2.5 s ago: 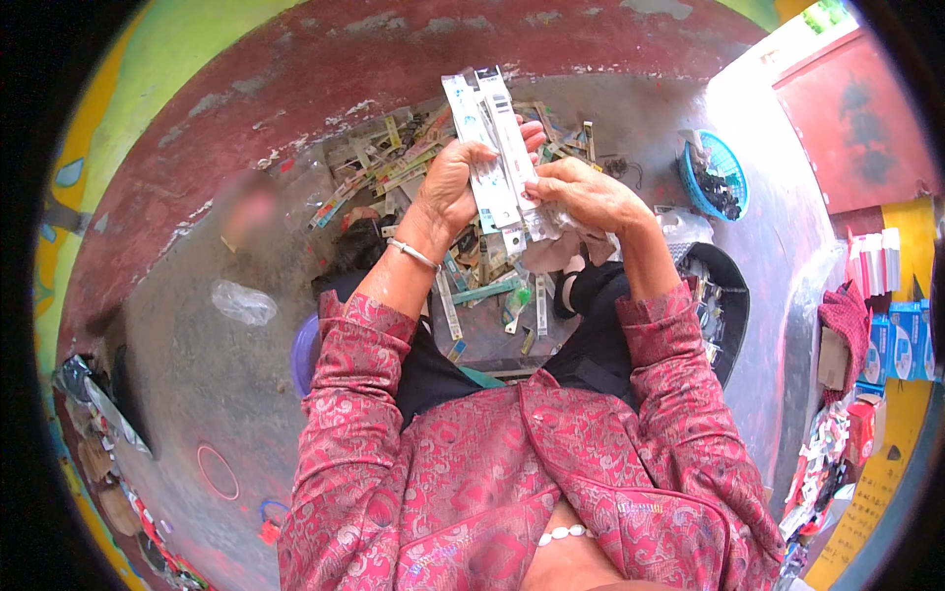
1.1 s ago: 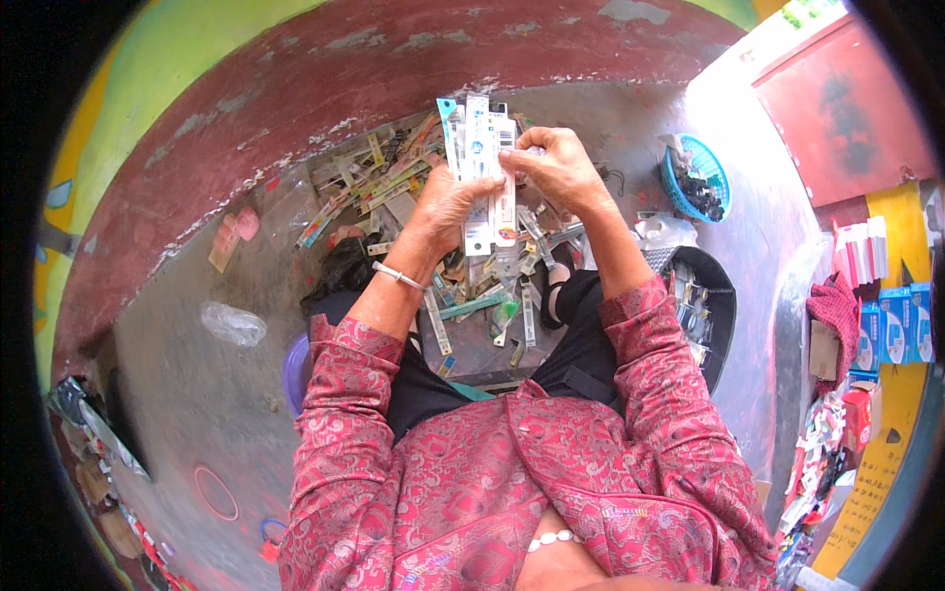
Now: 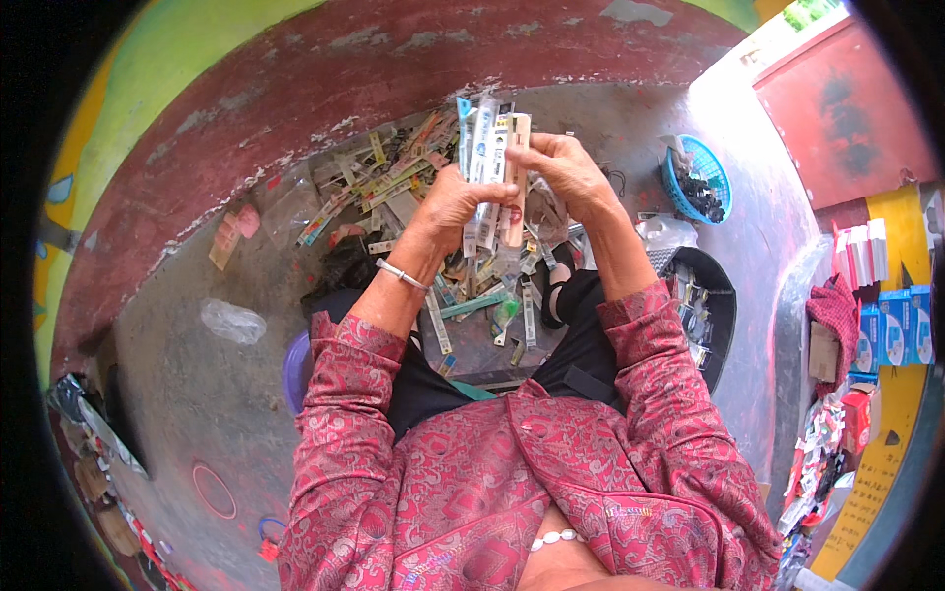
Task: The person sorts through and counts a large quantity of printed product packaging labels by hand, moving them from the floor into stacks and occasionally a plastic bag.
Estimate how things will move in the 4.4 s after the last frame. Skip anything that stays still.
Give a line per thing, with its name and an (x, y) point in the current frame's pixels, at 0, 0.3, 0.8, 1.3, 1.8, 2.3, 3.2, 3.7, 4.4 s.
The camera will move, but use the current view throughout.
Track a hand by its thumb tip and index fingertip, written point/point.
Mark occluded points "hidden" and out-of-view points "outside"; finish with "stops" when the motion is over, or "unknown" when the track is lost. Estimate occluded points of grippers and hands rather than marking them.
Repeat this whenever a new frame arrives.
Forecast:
bunch of printed packaging sleeves: (490, 174) (493, 181) (493, 179) (491, 191) (491, 191) (489, 177) (495, 180) (502, 195) (504, 207)
crumpled grey-beige rag: (548, 210) (559, 209) (554, 206) (520, 157) (552, 135) (555, 211) (545, 211) (544, 157) (547, 207)
left hand: (511, 190)/(509, 171) (499, 183)/(509, 171) (508, 178)/(511, 168) (519, 208)/(516, 191) (511, 201)/(510, 189) (512, 196)/(508, 175) (510, 187)/(511, 173) (524, 213)/(525, 197) (524, 219)/(529, 207)
right hand: (514, 149)/(504, 154) (526, 151)/(519, 152) (519, 152)/(519, 157) (496, 153)/(501, 146) (554, 115)/(554, 113) (520, 140)/(517, 161) (522, 147)/(511, 145) (540, 123)/(543, 118) (516, 160)/(510, 153)

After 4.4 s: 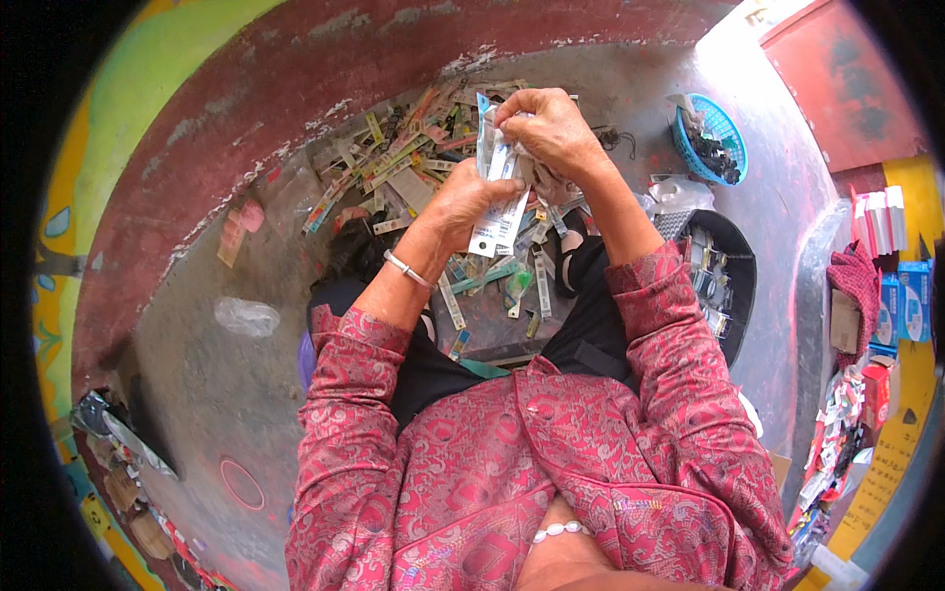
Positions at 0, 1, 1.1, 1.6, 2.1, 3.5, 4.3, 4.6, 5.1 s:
bunch of printed packaging sleeves: (499, 177) (487, 167) (488, 167) (498, 170) (511, 195) (485, 161) (488, 172) (461, 152) (445, 142)
crumpled grey-beige rag: (546, 174) (568, 136) (566, 135) (551, 134) (521, 130) (503, 130) (573, 117) (566, 130) (525, 179)
packaging sleeve with red logo: hidden hidden hidden hidden hidden hidden (512, 61) (513, 52) (455, 118)
left hand: (521, 189)/(527, 175) (499, 155)/(516, 159) (496, 155)/(516, 157) (511, 181)/(526, 151) (530, 211)/(535, 186) (500, 163)/(512, 140) (501, 172)/(513, 155) (477, 139)/(483, 123) (456, 123)/(463, 118)
right hand: (507, 127)/(502, 120) (537, 88)/(536, 81) (535, 87)/(533, 79) (526, 84)/(520, 75) (511, 80)/(518, 73) (509, 91)/(501, 77) (607, 63)/(605, 57) (596, 83)/(597, 85) (507, 154)/(508, 137)

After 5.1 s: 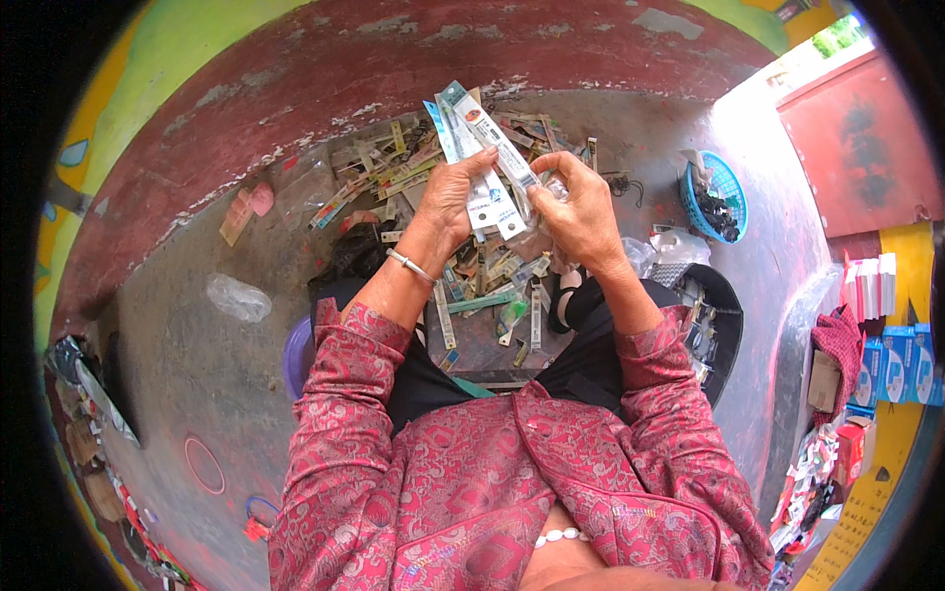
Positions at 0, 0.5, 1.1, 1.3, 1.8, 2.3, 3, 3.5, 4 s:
bunch of printed packaging sleeves: (480, 165) (485, 160) (532, 217) (503, 193) (453, 162) (482, 165) (526, 203) (523, 191) (537, 207)
crumpled grey-beige rag: (549, 214) (548, 263) (572, 124) (604, 145) (563, 234) (547, 254) (568, 219) (570, 206) (566, 170)
packaging sleeve with red logo: (493, 145) (495, 154) (544, 225) (516, 195) (467, 151) (497, 156) hidden hidden hidden
left hand: (493, 150)/(499, 146) (506, 155)/(509, 149) (550, 230)/(555, 213) (524, 192)/(526, 180) (464, 142)/(474, 138) (496, 155)/(509, 133) (549, 214)/(550, 185) (545, 194)/(547, 186) (558, 228)/(562, 207)
right hand: (537, 188)/(539, 172) (526, 213)/(527, 217) (588, 104)/(595, 98) (626, 94)/(623, 98) (551, 166)/(552, 182) (505, 196)/(502, 212) (540, 161)/(544, 166) (548, 154)/(554, 163) (550, 116)/(552, 108)

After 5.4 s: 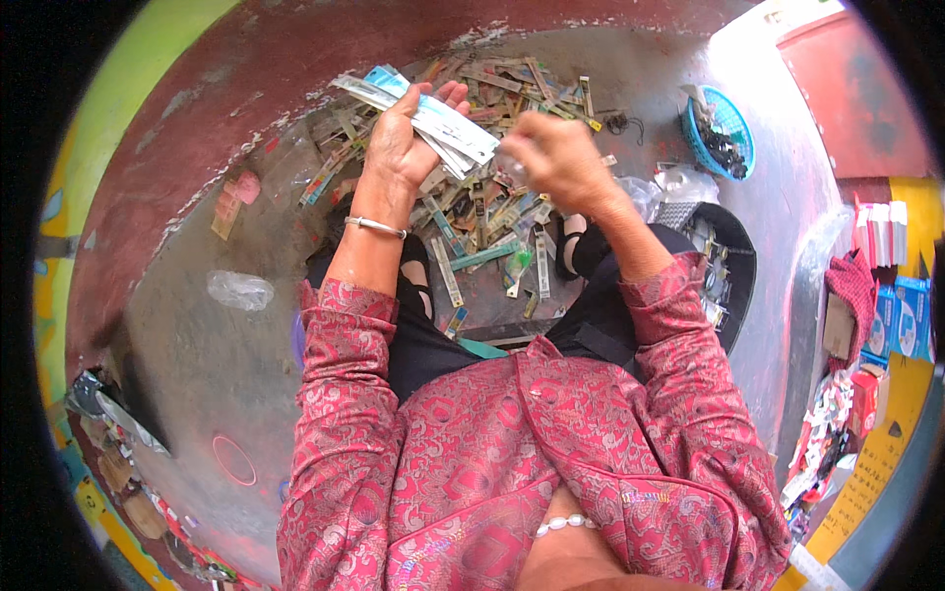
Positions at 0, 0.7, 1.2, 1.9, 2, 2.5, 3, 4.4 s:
bunch of printed packaging sleeves: (422, 118) (474, 109) (474, 115) (528, 141) (511, 141) (507, 158) (477, 136) (461, 132)
crumpled grey-beige rag: (517, 170) (541, 213) (576, 180) (601, 115) (607, 84) (575, 126) (527, 129) (526, 232)
left hand: (413, 85)/(430, 86) (491, 104)/(501, 100) (497, 115)/(498, 106) (531, 178)/(535, 158) (524, 167)/(531, 151) (530, 163)/(530, 148) (490, 118)/(497, 117) (462, 94)/(498, 79)
right hand: (507, 140)/(518, 143) (495, 160)/(501, 165) (526, 100)/(532, 130) (625, 48)/(633, 46) (625, 38)/(631, 34) (556, 50)/(566, 38) (534, 55)/(540, 59) (479, 166)/(474, 196)

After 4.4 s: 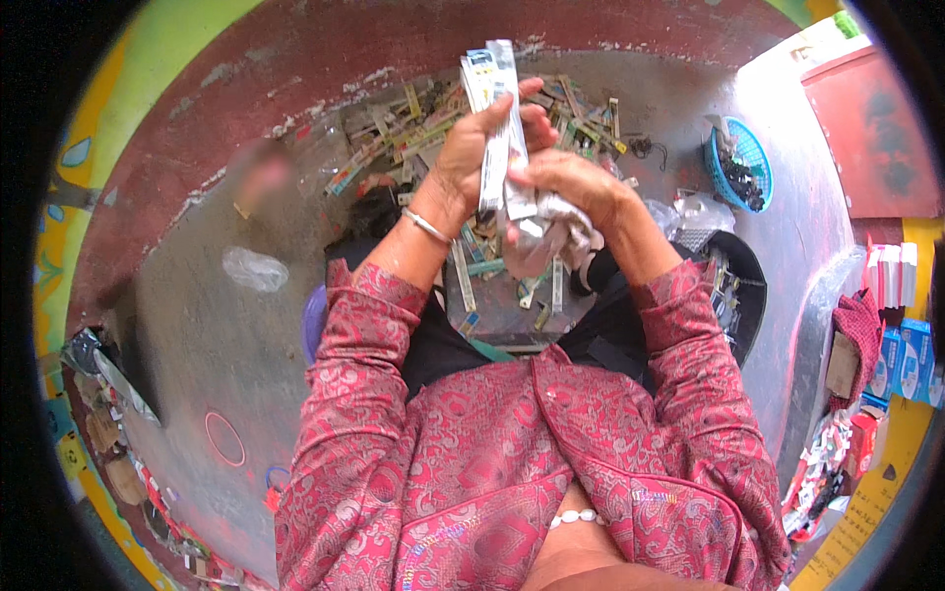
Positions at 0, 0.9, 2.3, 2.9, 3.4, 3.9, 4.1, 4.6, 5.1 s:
bunch of printed packaging sleeves: (499, 133) (495, 141) (536, 152) (541, 155) (538, 173) (526, 208) (552, 225) (350, 243) (529, 201)
crumpled grey-beige rag: (552, 233) (567, 168) (595, 162) (611, 155) (611, 148) (620, 138) (623, 135) (629, 127) (625, 174)
left hand: (504, 97)/(537, 88) (476, 85)/(502, 99) (557, 174)/(570, 152) (562, 165)/(577, 168) (566, 178)/(581, 179) (566, 199)/(565, 201) (585, 233)/(575, 239) (366, 207)/(394, 171) (542, 179)/(534, 202)
right hand: (513, 166)/(505, 194) (552, 127)/(544, 110) (580, 112)/(585, 110) (600, 108)/(600, 100) (591, 98)/(593, 96) (531, 119)/(534, 101) (563, 108)/(567, 95) (677, 96)/(663, 99) (669, 118)/(642, 111)

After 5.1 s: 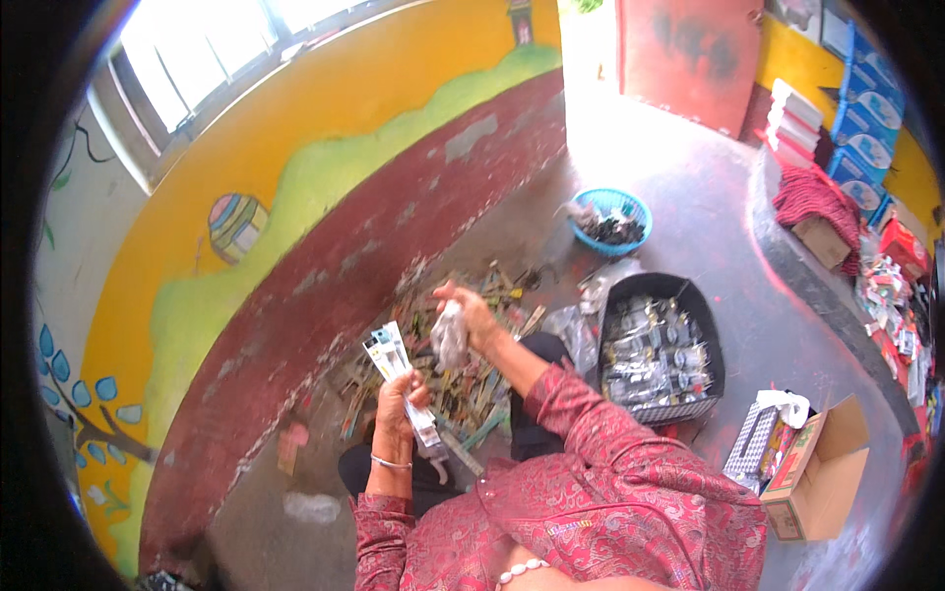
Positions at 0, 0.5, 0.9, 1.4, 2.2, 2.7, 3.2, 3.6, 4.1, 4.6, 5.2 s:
bunch of printed packaging sleeves: (405, 384) (431, 396) (396, 374) (402, 351) (402, 348) (410, 356) (406, 365) (408, 349) (411, 355) (372, 311) (359, 332)
crumpled grey-beige rag: (450, 335) (418, 327) (435, 352) (419, 331) (436, 326) (427, 319) (442, 315) (455, 312) (450, 325) (420, 327) (434, 352)
packaging sleeve with red logo: hidden hidden hidden hidden hidden hidden hidden hidden hidden (372, 315) (358, 336)
left hand: (403, 370)/(408, 383) (452, 395)/(447, 391) (391, 357)/(409, 363) (404, 334)/(420, 340) (401, 341)/(413, 335) (415, 346)/(426, 339) (395, 338)/(424, 342) (395, 334)/(428, 325) (400, 335)/(438, 331) (379, 327)/(386, 309) (355, 327)/(373, 314)
right hand: (446, 288)/(435, 296) (413, 293)/(411, 281) (412, 304)/(385, 322) (395, 310)/(389, 305) (401, 294)/(403, 293) (395, 280)/(400, 275) (386, 316)/(385, 312) (409, 299)/(406, 286) (414, 317)/(407, 304) (405, 292)/(410, 282) (401, 329)/(409, 325)

